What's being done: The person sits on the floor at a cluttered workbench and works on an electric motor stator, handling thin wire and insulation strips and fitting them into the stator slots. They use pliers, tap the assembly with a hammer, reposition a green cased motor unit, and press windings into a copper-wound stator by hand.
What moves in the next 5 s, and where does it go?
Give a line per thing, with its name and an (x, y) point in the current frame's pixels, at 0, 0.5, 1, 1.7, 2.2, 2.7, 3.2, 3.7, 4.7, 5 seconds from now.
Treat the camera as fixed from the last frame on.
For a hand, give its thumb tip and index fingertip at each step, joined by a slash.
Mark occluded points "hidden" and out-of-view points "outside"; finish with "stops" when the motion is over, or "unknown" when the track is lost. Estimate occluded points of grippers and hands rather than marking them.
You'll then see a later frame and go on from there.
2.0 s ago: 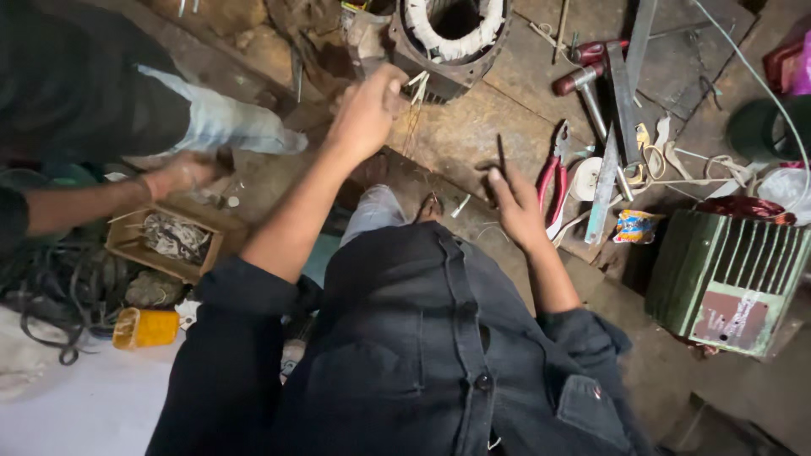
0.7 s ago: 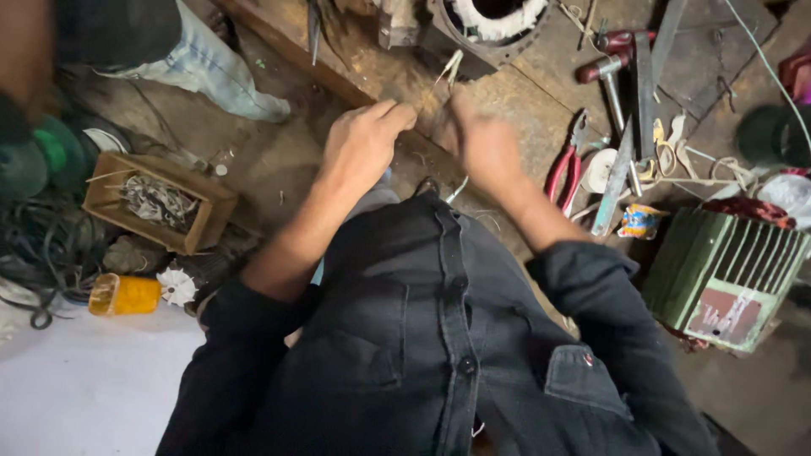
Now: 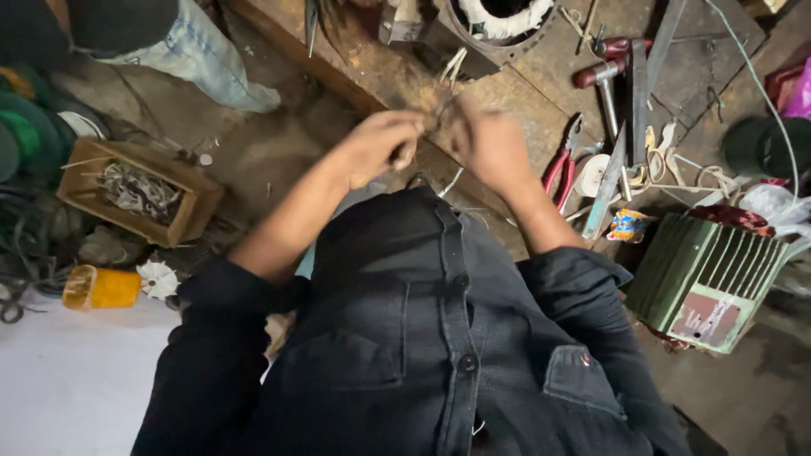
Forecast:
dark knife blade: (437, 109) (418, 106) (410, 105) (443, 86) (432, 78) (426, 97) (434, 76) (424, 109) (449, 84) (505, 26)
white-sleeved copper lead wire: (438, 86) (432, 90) (432, 86) (437, 73) (437, 67) (434, 75) (431, 71) (436, 84) (433, 77) (423, 44)
left hand: (416, 120)/(420, 117) (392, 125)/(406, 108) (401, 119)/(405, 109) (389, 116)/(406, 96) (389, 106)/(410, 84) (398, 112)/(408, 91) (385, 106)/(416, 86) (409, 120)/(412, 116) (397, 113)/(406, 104) (397, 69)/(404, 62)
right hand: (451, 122)/(455, 111) (451, 134)/(451, 108) (439, 128)/(445, 111) (454, 104)/(463, 94) (457, 103)/(466, 91) (437, 121)/(446, 102) (446, 99)/(455, 88) (441, 127)/(447, 109) (443, 113)/(452, 89) (481, 78)/(493, 70)

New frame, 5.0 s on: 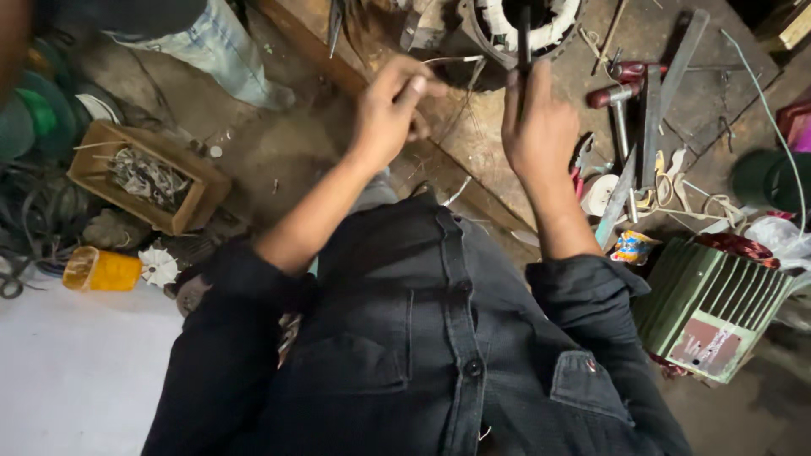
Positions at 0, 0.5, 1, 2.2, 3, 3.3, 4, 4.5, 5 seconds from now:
dark knife blade: (525, 48) (476, 75) (446, 94) (520, 160) (472, 131) (493, 131) (430, 122) (431, 124) (464, 100)
white-sleeved copper lead wire: (444, 60) (454, 90) (455, 82) (453, 55) stops
white-sleeved copper lead wire: hidden hidden hidden (471, 80) (454, 100) (460, 95) (452, 100) (455, 90) (457, 89)
left hand: (416, 82)/(424, 76) (408, 124)/(426, 109) (413, 114)/(439, 101) (475, 90)/(463, 80) (455, 115)/(452, 114) (447, 96)/(446, 95) (413, 141)/(412, 137) (417, 139)/(412, 129) (400, 138)/(420, 116)
right hand: (497, 97)/(510, 90) (462, 123)/(474, 105) (477, 109)/(479, 90) (513, 177)/(514, 185) (456, 152)/(461, 149) (476, 149)/(495, 153) (449, 141)/(457, 126) (439, 138)/(445, 128) (461, 120)/(471, 111)

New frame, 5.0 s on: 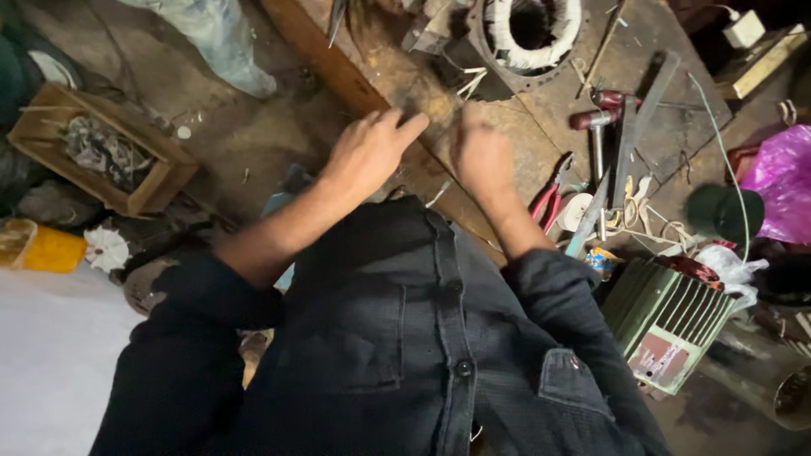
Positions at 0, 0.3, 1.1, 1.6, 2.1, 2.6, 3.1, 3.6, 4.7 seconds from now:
dark knife blade: (457, 109) (428, 133) (436, 138) (464, 96) (453, 118) (427, 130) (439, 116) (422, 126) (415, 118)
left hand: (394, 138)/(415, 119) (403, 140)/(405, 133) (409, 135)/(414, 124) (397, 133)/(419, 116) (411, 135)/(418, 128) (396, 135)/(408, 124) (402, 123)/(416, 111) (400, 131)/(409, 117) (391, 137)/(407, 120)
right hand: (452, 128)/(462, 120) (439, 149)/(445, 135) (440, 162)/(436, 157) (459, 124)/(474, 115) (444, 148)/(455, 123) (431, 143)/(439, 128) (448, 139)/(459, 121) (431, 145)/(439, 128) (426, 144)/(438, 122)

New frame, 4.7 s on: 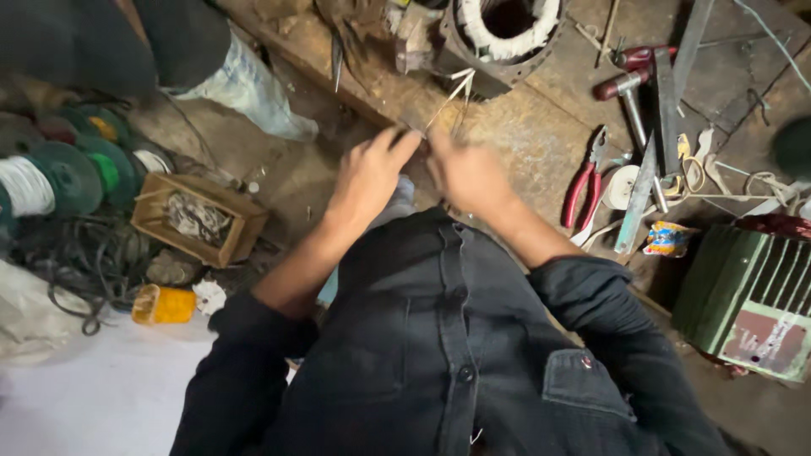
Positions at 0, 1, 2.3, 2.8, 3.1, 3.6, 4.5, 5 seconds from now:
dark knife blade: (419, 132) (478, 141) (437, 144) (462, 104) (448, 131) (458, 102) (453, 122) (473, 109)
white-sleeved copper lead wire: (444, 105) (445, 100) (445, 88) stops
left hand: (400, 155)/(412, 136) (439, 114)/(434, 118) (416, 154)/(420, 144) (397, 150)/(415, 127) (413, 150)/(422, 137) (404, 150)/(420, 134) (416, 152)/(426, 144) (422, 147)/(431, 140)
right hand: (436, 154)/(443, 130) (466, 153)/(466, 145) (448, 152)/(454, 138) (461, 131)/(469, 120) (457, 149)/(456, 128) (454, 133)/(464, 120) (458, 145)/(460, 126) (467, 134)/(473, 127)

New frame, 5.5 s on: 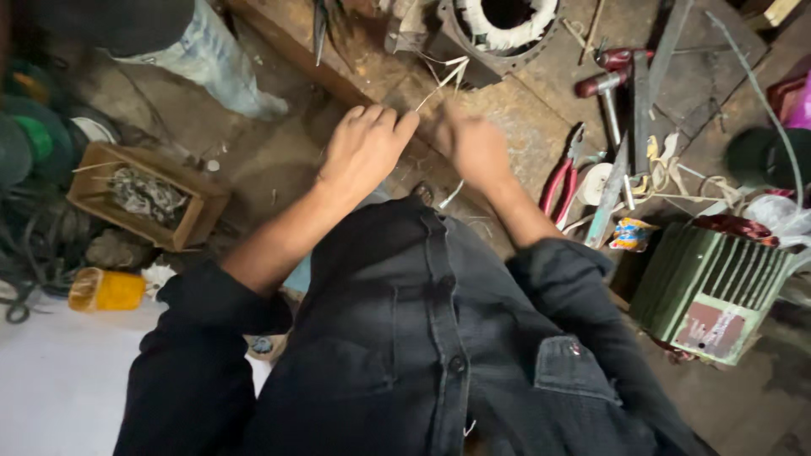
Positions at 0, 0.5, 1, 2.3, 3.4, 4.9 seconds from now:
dark knife blade: (438, 114) (417, 103) (407, 112) (449, 84) (458, 124) (446, 105)
white-sleeved copper lead wire: (431, 94) (442, 83) (432, 90) (421, 99) (454, 85) (435, 85)
left hand: (396, 133)/(406, 120) (400, 119)/(413, 105) (399, 130)/(405, 113) (380, 140)/(389, 130) (452, 18)/(440, 8) (387, 127)/(388, 121)
right hand: (435, 135)/(439, 114) (436, 129)/(445, 120) (420, 143)/(425, 113) (434, 129)/(440, 113) (444, 121)/(451, 102) (442, 120)/(447, 112)

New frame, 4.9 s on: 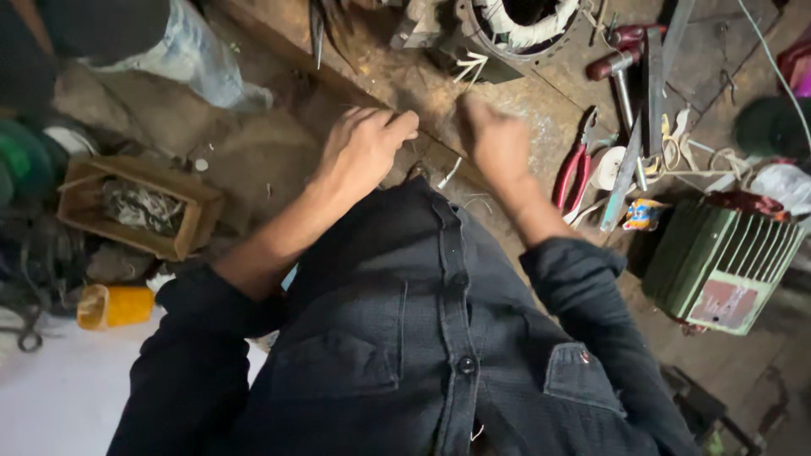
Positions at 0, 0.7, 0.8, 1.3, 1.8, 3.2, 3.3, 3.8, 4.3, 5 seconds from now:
dark knife blade: (460, 104) (439, 111) (461, 86) (431, 129) (499, 53) (444, 106) (448, 96) (432, 121) (443, 97) (495, 69)
white-sleeved copper lead wire: (450, 86) (447, 77) (443, 77) (448, 89) (423, 51) (450, 82) (445, 82) (446, 82) (446, 83) (441, 53)
left hand: (406, 137)/(406, 131) (405, 136)/(418, 113) (390, 137)/(412, 111) (400, 140)/(413, 124) (407, 102)/(414, 99) (409, 128)/(425, 123) (401, 133)/(414, 125) (414, 135)/(413, 133) (406, 127)/(421, 121) (435, 103)/(439, 95)
right hand: (457, 121)/(462, 112) (454, 122)/(456, 110) (458, 114)/(462, 92) (439, 146)/(441, 121) (487, 81)/(500, 74) (469, 117)/(472, 97) (442, 123)/(449, 107) (441, 144)/(442, 112) (454, 122)/(463, 105) (489, 103)/(500, 96)

